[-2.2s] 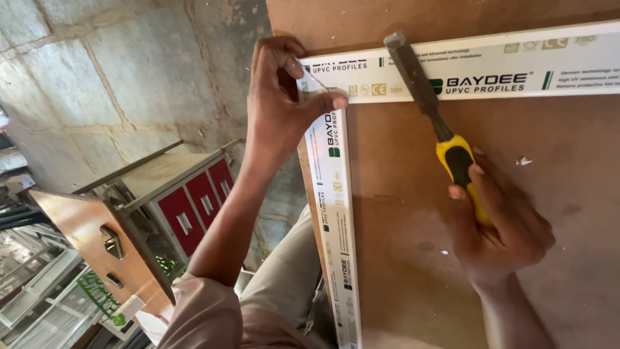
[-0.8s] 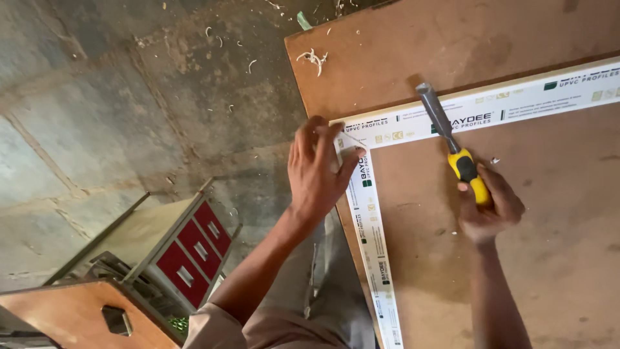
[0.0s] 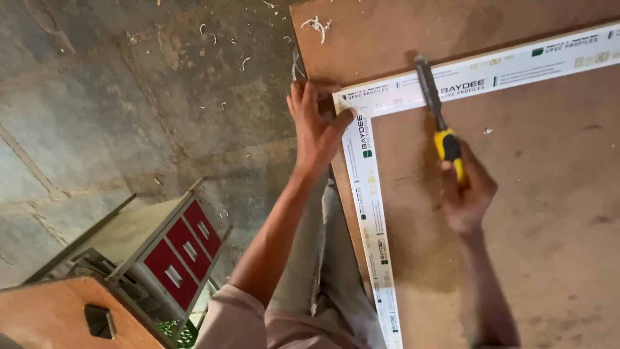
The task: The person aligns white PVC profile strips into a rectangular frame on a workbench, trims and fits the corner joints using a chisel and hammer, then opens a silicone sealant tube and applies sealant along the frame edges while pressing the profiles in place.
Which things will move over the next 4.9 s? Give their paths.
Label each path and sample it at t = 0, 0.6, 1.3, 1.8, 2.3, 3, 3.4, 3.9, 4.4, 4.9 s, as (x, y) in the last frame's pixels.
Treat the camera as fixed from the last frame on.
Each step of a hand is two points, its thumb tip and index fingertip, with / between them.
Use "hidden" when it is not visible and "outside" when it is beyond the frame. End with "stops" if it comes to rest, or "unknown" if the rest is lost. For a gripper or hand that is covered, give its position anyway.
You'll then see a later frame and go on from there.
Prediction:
chisel with yellow and black handle: (441, 128) (333, 195) (292, 182) (301, 183) (282, 167) (272, 174) (265, 170) (273, 154) (299, 137) (284, 166)
left hand: (350, 113)/(334, 91) (335, 128)/(325, 111) (384, 133)/(409, 127) (385, 123)/(398, 112) (385, 111)/(402, 106) (384, 103)/(407, 97) (331, 115)/(339, 111) (340, 110)/(338, 112) (333, 104)/(345, 121) (311, 171)/(299, 151)
right hand: (449, 164)/(458, 141) (320, 224)/(337, 215) (274, 207)/(292, 197) (282, 216)/(303, 199) (264, 188)/(284, 181) (253, 187)/(268, 184) (242, 185)/(262, 189) (248, 175)/(272, 175) (271, 157)/(299, 158) (323, 191)/(382, 229)

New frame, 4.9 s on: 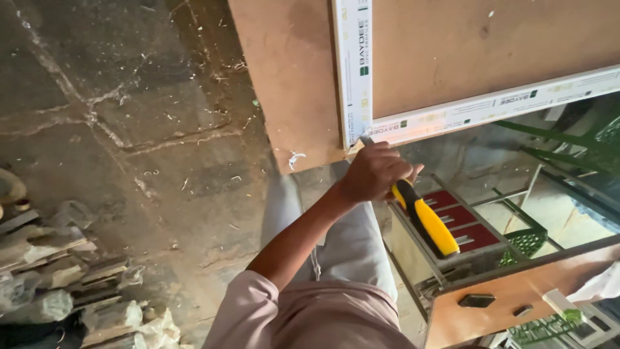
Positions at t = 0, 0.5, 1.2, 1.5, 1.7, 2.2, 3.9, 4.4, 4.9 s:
chisel with yellow and black handle: (409, 196) (414, 194) (371, 171) (376, 167) (369, 164) (385, 168) (352, 174) (317, 174) (386, 191)
left hand: (419, 173)/(399, 179) (415, 167)/(410, 167) (363, 127)/(368, 117) (339, 131)/(345, 126) (311, 99)/(305, 99) (352, 124)/(335, 124) unknown
right hand: (453, 222)/(507, 189) (438, 210)/(501, 172) (375, 187)/(367, 199) (379, 183)/(370, 190) (373, 181)/(365, 180) (388, 185)/(398, 168) (352, 193)/(365, 177) (310, 185)/(317, 181) (378, 201)/(368, 195)

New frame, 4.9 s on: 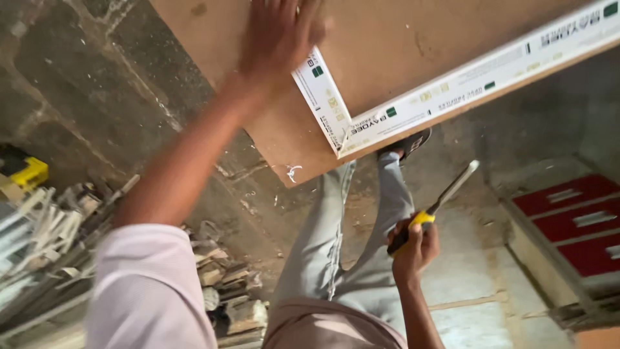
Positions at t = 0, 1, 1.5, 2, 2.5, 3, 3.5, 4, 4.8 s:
chisel with yellow and black handle: (432, 208) (433, 36) (403, 14) outside (362, 76) (383, 1) (374, 1) stops
right hand: (419, 222)/(412, 215) (479, 23)/(444, 4) outside outside outside/(394, 12) outside outside outside outside

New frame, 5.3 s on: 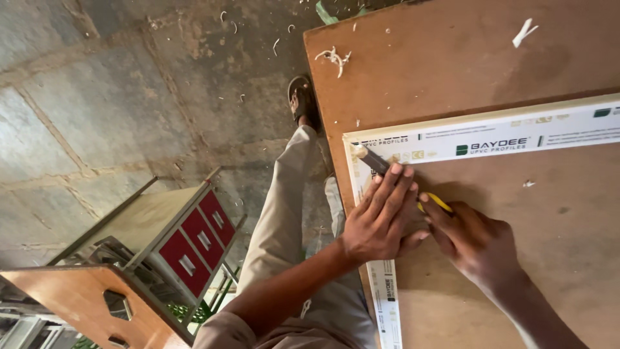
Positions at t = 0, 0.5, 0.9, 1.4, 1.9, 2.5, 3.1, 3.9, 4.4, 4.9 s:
chisel with yellow and black handle: (407, 181) (370, 159) (453, 196) (507, 226) (523, 219) (527, 196) (421, 200) (422, 200) (435, 197) (428, 197)
left hand: (428, 229)/(411, 182) (418, 234)/(388, 180) (393, 194)/(372, 150) (370, 157)/(339, 103) (370, 143)/(346, 100) (375, 193)/(372, 150) (380, 174)/(345, 128) (401, 198)/(352, 166) stops
right hand: (432, 220)/(427, 196) (400, 213)/(398, 177) (460, 222)/(468, 202) (500, 249)/(523, 231) (513, 245)/(534, 217) (511, 222)/(531, 198) (437, 224)/(439, 207) (433, 222)/(434, 204) (449, 219)/(454, 201) (444, 223)/(447, 204)

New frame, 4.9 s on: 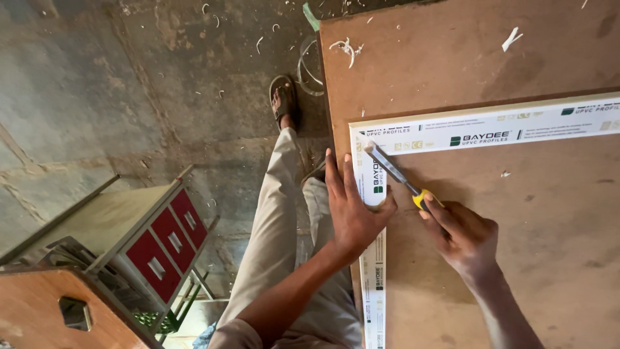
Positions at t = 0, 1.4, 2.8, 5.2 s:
chisel with yellow and black handle: (410, 187) (464, 299) (465, 306) hidden
left hand: (387, 192)/(344, 156) (374, 169)/(388, 126) (334, 247)/(342, 225) outside
right hand: (424, 211)/(428, 193) (454, 309)/(465, 315) outside outside

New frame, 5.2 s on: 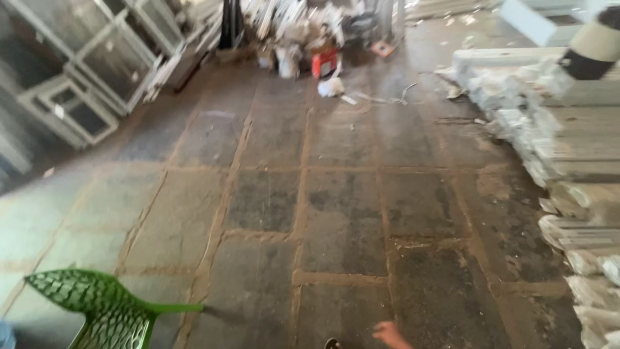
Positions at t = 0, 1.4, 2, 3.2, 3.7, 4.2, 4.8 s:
left hand: (301, 329)/(300, 329) (48, 232)/(55, 238) outside outside outside outside outside
right hand: (361, 332)/(362, 325) (98, 191)/(113, 190) outside unknown

